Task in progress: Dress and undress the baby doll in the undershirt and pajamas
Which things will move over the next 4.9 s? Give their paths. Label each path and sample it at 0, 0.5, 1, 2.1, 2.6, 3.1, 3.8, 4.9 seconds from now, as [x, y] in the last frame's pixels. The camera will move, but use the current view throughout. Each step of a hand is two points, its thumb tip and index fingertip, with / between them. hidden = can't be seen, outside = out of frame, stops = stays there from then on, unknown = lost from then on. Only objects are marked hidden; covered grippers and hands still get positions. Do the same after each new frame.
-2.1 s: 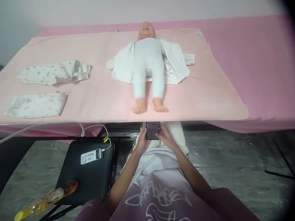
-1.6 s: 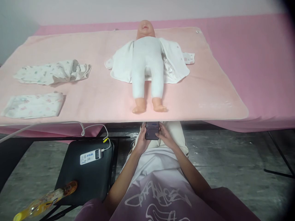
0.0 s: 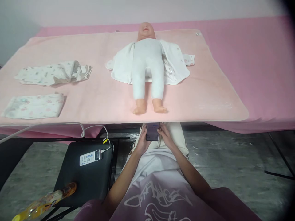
white baby pants with pink print: [34, 106] [34, 106] [34, 106] [38, 106] [50, 25] outside outside [148, 15]
left hand: [147, 128]/[148, 123] [146, 129]/[146, 124] [141, 131]/[142, 129] [29, 89]/[11, 99] unknown
right hand: [157, 129]/[156, 124] [157, 127]/[156, 126] [160, 129]/[160, 129] [169, 133]/[171, 141] [157, 109]/[170, 99] outside outside outside

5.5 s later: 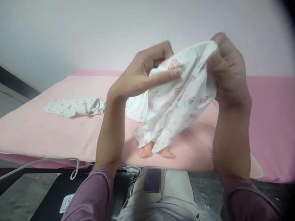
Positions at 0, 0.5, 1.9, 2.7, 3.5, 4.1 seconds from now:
white baby pants with pink print: [180, 95] [167, 94] [177, 94] [149, 154] [161, 141] [163, 143]
left hand: [182, 66]/[168, 71] [167, 58]/[155, 65] unknown
right hand: [207, 61]/[205, 66] [172, 94]/[164, 90] [188, 105]/[172, 95] [153, 150]/[154, 142] [165, 124]/[162, 131] [167, 137]/[170, 131]

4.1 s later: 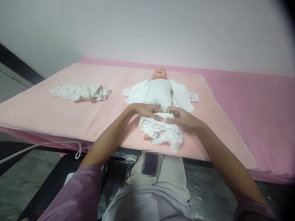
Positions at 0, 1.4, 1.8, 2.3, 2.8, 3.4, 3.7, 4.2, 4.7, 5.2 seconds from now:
white baby pants with pink print: [161, 130] [160, 126] [161, 128] [165, 127] [166, 124] [165, 127] [165, 126] [167, 126] [171, 134] [174, 135]
left hand: [162, 117]/[160, 112] [160, 123]/[161, 120] [164, 119]/[165, 117] [164, 121]/[170, 116] [163, 122]/[167, 118] [165, 121]/[168, 115] [162, 125]/[168, 118] [169, 132]/[171, 121] [169, 128]/[172, 123] [174, 133]/[180, 126]
right hand: [165, 122]/[169, 118] [169, 117]/[162, 114] [169, 126]/[160, 118] [171, 128]/[161, 117] [173, 127]/[162, 118] [170, 135]/[160, 121] [174, 123]/[165, 121] [170, 123]/[168, 115] [172, 139]/[175, 138] [181, 141]/[183, 134]

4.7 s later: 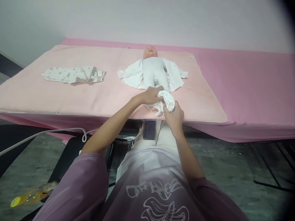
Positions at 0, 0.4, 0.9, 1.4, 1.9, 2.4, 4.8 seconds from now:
white baby pants with pink print: [164, 103] [166, 105] [168, 104] [168, 104] [162, 99] [163, 94] [155, 85]
left hand: [162, 98]/[164, 95] [166, 103]/[171, 98] [167, 103]/[169, 98] [167, 99]/[167, 99] [159, 98]/[168, 88] [161, 96]/[161, 87] [144, 61]/[141, 69]
right hand: [165, 105]/[167, 106] [172, 108]/[174, 103] [172, 106]/[174, 105] [173, 105]/[172, 102] [166, 103]/[167, 93] [168, 77]/[169, 84] [160, 63]/[163, 72]

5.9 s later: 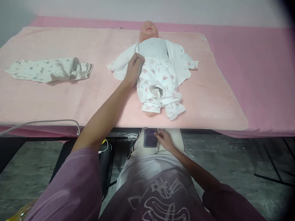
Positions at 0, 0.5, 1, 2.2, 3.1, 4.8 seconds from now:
left hand: [146, 51]/[141, 63] [146, 50]/[141, 63] [148, 56]/[139, 58] [142, 52]/[145, 61] [145, 49]/[142, 62] [145, 42]/[142, 52]
right hand: [155, 132]/[160, 138] [156, 132]/[159, 137] [187, 110]/[188, 118] unknown

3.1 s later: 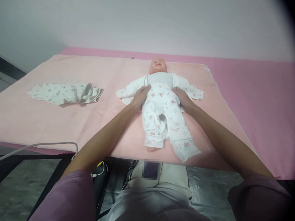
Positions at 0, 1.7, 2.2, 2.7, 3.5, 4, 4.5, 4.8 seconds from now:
white baby pants with pink print: [164, 112] [159, 111] [159, 111] [160, 110] [160, 113] [160, 106] stops
baby doll: [161, 98] [160, 93] [160, 93] [161, 91] [161, 94] [161, 89] [162, 92] [162, 92]
left hand: [152, 83]/[149, 91] [153, 76]/[149, 83] [152, 78]/[148, 87] [149, 76]/[150, 83] [150, 81]/[149, 87] [152, 77]/[152, 81] [148, 80]/[148, 80] [145, 108]/[148, 103]
right hand: [171, 88]/[173, 95] [169, 76]/[172, 78] [172, 78]/[174, 87] [172, 74]/[175, 80] [175, 81]/[178, 89] unknown

